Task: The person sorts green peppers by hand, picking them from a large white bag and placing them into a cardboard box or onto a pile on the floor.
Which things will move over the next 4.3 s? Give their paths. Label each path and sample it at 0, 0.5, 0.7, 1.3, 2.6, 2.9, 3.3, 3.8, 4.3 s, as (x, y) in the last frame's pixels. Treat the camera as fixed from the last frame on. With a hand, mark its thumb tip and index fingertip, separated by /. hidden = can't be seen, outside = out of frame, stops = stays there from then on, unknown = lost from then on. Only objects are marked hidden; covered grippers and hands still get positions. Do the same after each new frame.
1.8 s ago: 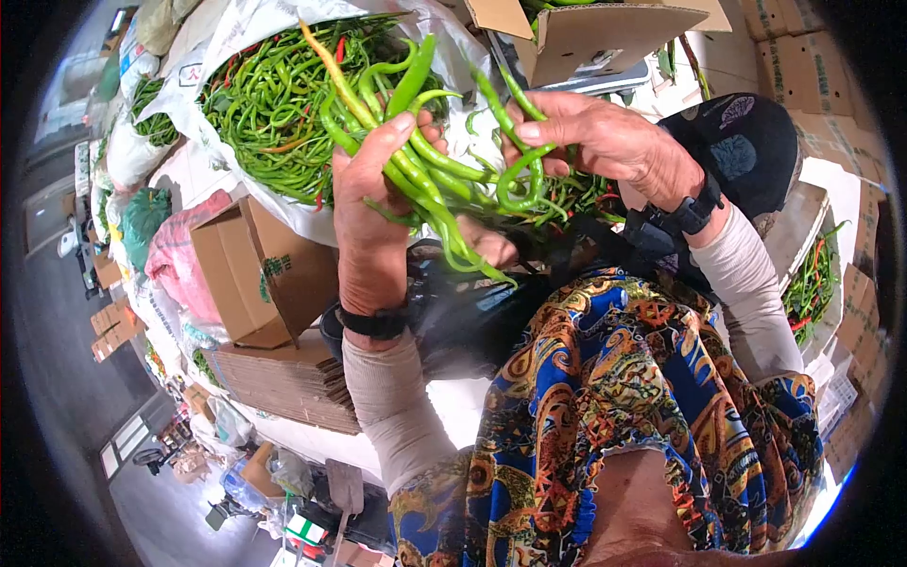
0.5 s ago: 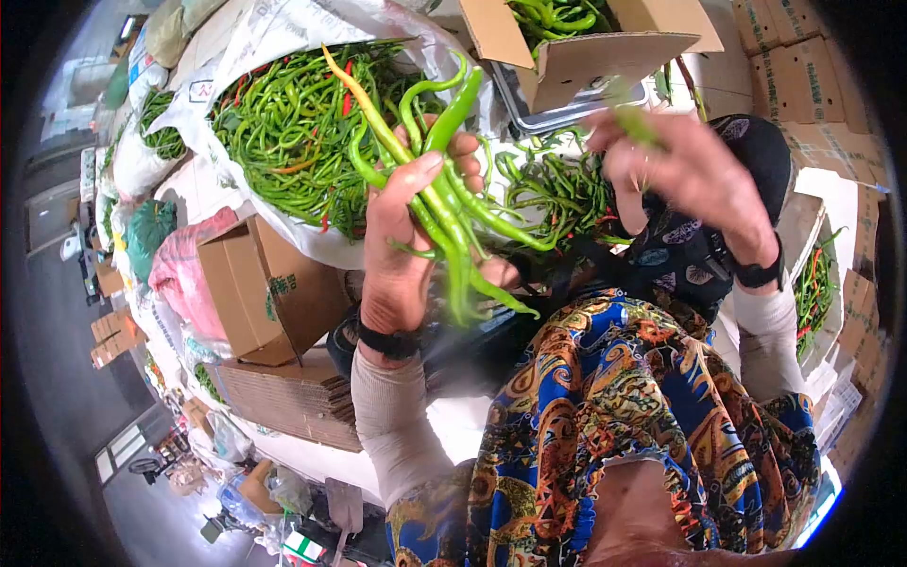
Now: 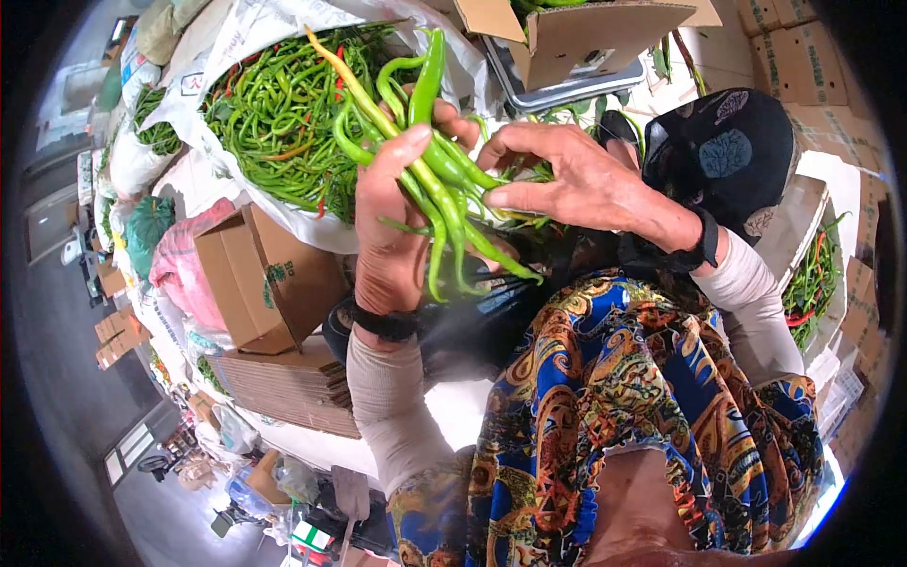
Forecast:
bunch of long green peppers: (429, 167) (437, 162) (414, 155) (446, 154) (430, 184) (430, 174) (436, 170) (447, 170) (454, 180)
small bunch of green peppers: hidden hidden (529, 112) (560, 71) (585, 75) (589, 118) (595, 123) (515, 136) (543, 120)
left hand: (421, 127)/(434, 98) (407, 117)/(425, 95) (362, 115)/(380, 89) (426, 116)/(430, 94) (399, 115)/(429, 101) (383, 107)/(417, 85) (394, 107)/(427, 86) (411, 107)/(434, 93) (434, 117)/(450, 104)
right hand: (493, 198)/(496, 167) (506, 169)/(507, 172) (546, 119)/(530, 138) (563, 86)/(536, 97) (570, 68)/(543, 78) (587, 124)/(568, 130) (587, 121)/(567, 133) (487, 183)/(499, 181) (527, 153)/(539, 161)

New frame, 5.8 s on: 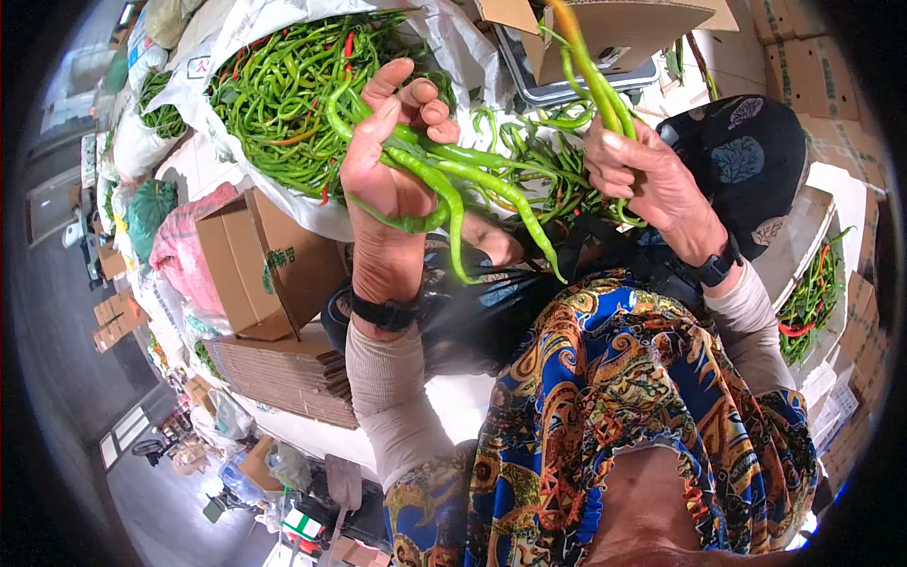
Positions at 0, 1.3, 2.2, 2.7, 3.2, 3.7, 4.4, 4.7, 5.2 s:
bunch of long green peppers: (432, 170) (469, 164) (464, 172) (457, 158) (424, 145) (455, 152) (493, 166) (493, 141) (468, 154)
small bunch of green peppers: (607, 106) (611, 123) (568, 147) (578, 139) (575, 140) (578, 141) (588, 135) (582, 131) (595, 127)
left hand: (381, 102)/(398, 65) (470, 104)/(500, 101) (476, 108)/(484, 96) (471, 120)/(472, 113) (446, 101)/(450, 99) (484, 112)/(483, 108) (518, 122)/(523, 113) (479, 103)/(495, 95) (437, 83)/(464, 76)
right hand: (617, 137)/(592, 137) (594, 134)/(578, 133) (552, 160)/(537, 151) (562, 150)/(552, 148) (561, 161)/(553, 158) (563, 158)/(551, 150) (573, 157)/(563, 139) (551, 155)/(527, 142) (569, 136)/(539, 130)

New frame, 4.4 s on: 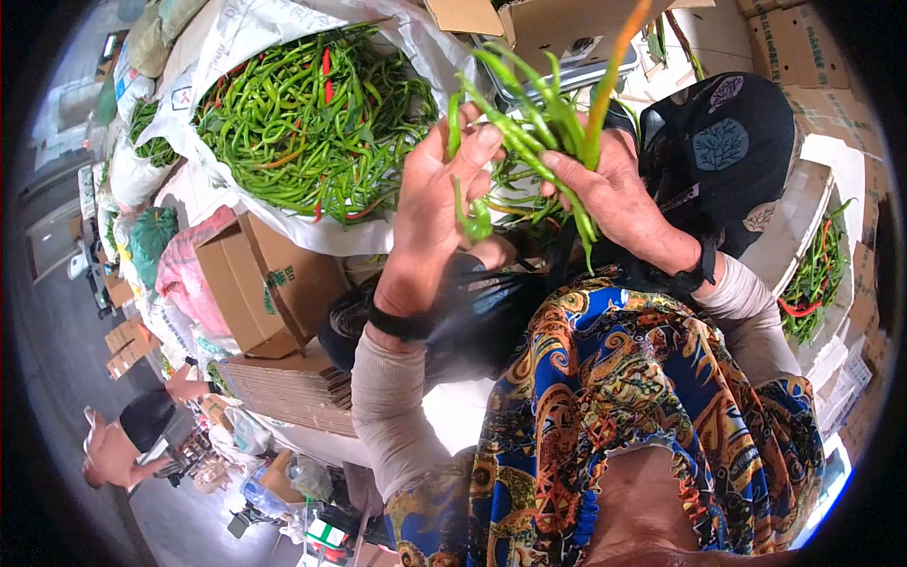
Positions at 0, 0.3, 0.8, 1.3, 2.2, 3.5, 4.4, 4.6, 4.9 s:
bunch of long green peppers: (465, 177) (462, 153) (436, 170) (315, 182) (423, 111) hidden hidden hidden hidden
handful of green peppers and leaves: hidden hidden hidden hidden hidden (527, 158) (532, 178) (535, 181) (550, 185)
left hand: (484, 131)/(492, 120) (443, 116)/(459, 106) (396, 103)/(424, 92) (254, 146)/(275, 126) (402, 63)/(414, 34) (484, 157)/(474, 153) (501, 188)/(498, 158) (522, 221)/(506, 167) (526, 215)/(523, 188)
right hand: (546, 160)/(535, 141) (521, 161)/(499, 148) (537, 140)/(510, 135) (548, 158)/(524, 155) (563, 119)/(538, 123) (589, 209)/(583, 199) (579, 198)/(592, 180) (581, 212)/(584, 196) (573, 199)/(572, 199)

